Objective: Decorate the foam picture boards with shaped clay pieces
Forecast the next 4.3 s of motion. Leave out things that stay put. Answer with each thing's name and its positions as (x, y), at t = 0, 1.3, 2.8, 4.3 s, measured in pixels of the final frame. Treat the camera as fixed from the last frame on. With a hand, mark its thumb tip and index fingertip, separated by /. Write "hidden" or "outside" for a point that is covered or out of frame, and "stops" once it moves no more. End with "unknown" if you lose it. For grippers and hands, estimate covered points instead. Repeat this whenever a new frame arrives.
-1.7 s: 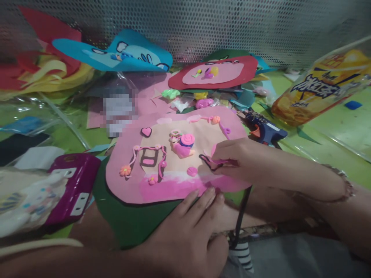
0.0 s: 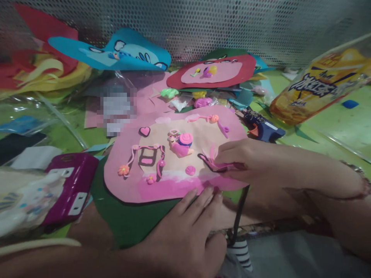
pink clay sculpting tool: (228, 166) (230, 160) (226, 129) (223, 135)
right hand: (226, 169)/(225, 179) (225, 163)/(223, 172) (211, 163)/(204, 127) (206, 168)/(199, 128)

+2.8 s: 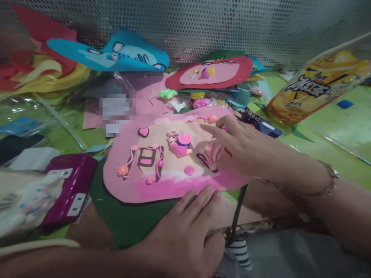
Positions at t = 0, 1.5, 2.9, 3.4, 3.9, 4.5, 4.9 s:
small clear plastic bag of clay: hidden hidden hidden hidden hidden (232, 244) (224, 221)
pink clay sculpting tool: (224, 129) (221, 135) (223, 135) hidden hidden (270, 190) (245, 155)
left hand: (214, 232)/(209, 239) (215, 233)/(209, 239) (214, 234)/(209, 240) (214, 234)/(210, 239) (213, 234)/(209, 241) (227, 240)/(228, 241) (215, 220)/(226, 231)
right hand: (210, 163)/(203, 128) (205, 168)/(198, 129) (212, 171)/(199, 135) (212, 178)/(198, 134) (209, 179)/(196, 135) (244, 203)/(239, 213) (227, 164)/(220, 166)

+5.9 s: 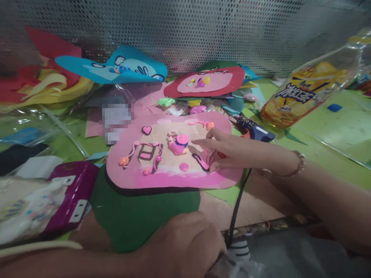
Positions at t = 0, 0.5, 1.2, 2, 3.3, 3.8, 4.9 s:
small clear plastic bag of clay: (229, 252) (226, 250) (205, 202) (208, 215) (205, 210) (216, 220) (224, 250)
pink clay sculpting tool: hidden hidden (241, 163) (233, 193) (224, 201) (251, 138) (232, 137)
thin brown clay strip: hidden hidden hidden hidden hidden (216, 152) (206, 149)
right hand: (213, 163)/(193, 144) (209, 164)/(191, 143) (222, 172)/(216, 178) (221, 215)/(201, 209) (211, 197)/(207, 203) (217, 150)/(217, 154) (213, 151)/(208, 151)

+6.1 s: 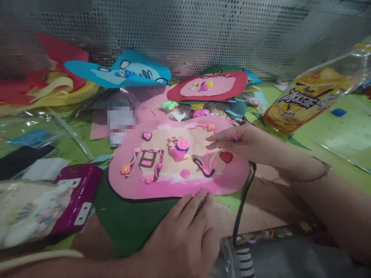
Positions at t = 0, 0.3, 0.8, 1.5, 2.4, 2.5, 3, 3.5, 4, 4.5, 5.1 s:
pink clay sculpting tool: (236, 135) (235, 135) (234, 133) (232, 132) (239, 134) (237, 134) (237, 136) (235, 138) (235, 136) (237, 138) (233, 148)
thin brown clay strip: (214, 152) (214, 152) (212, 148) (221, 149) (221, 152) (217, 153) (219, 156) (227, 155) (223, 154) (213, 154) (214, 163)
right hand: (216, 146)/(207, 147) (214, 153)/(218, 153) (217, 145)/(214, 151) (216, 142)/(215, 145) (221, 154)/(210, 149) (221, 156)/(217, 156) (222, 157)/(221, 160) (224, 160)/(231, 156) (223, 155)/(225, 160) (220, 154)/(211, 155) (219, 165)/(212, 169)

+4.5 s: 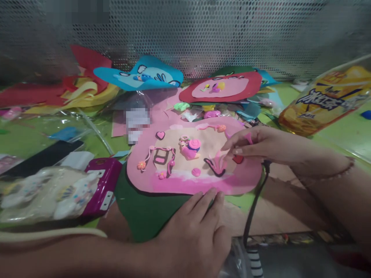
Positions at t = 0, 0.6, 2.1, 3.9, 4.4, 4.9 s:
pink clay sculpting tool: (249, 139) (245, 149) (242, 154) hidden hidden hidden
thin brown clay strip: (225, 154) (225, 163) (225, 166) hidden hidden hidden
right hand: (232, 154)/(223, 155) (230, 165)/(223, 169) (238, 159)/(228, 165) unknown

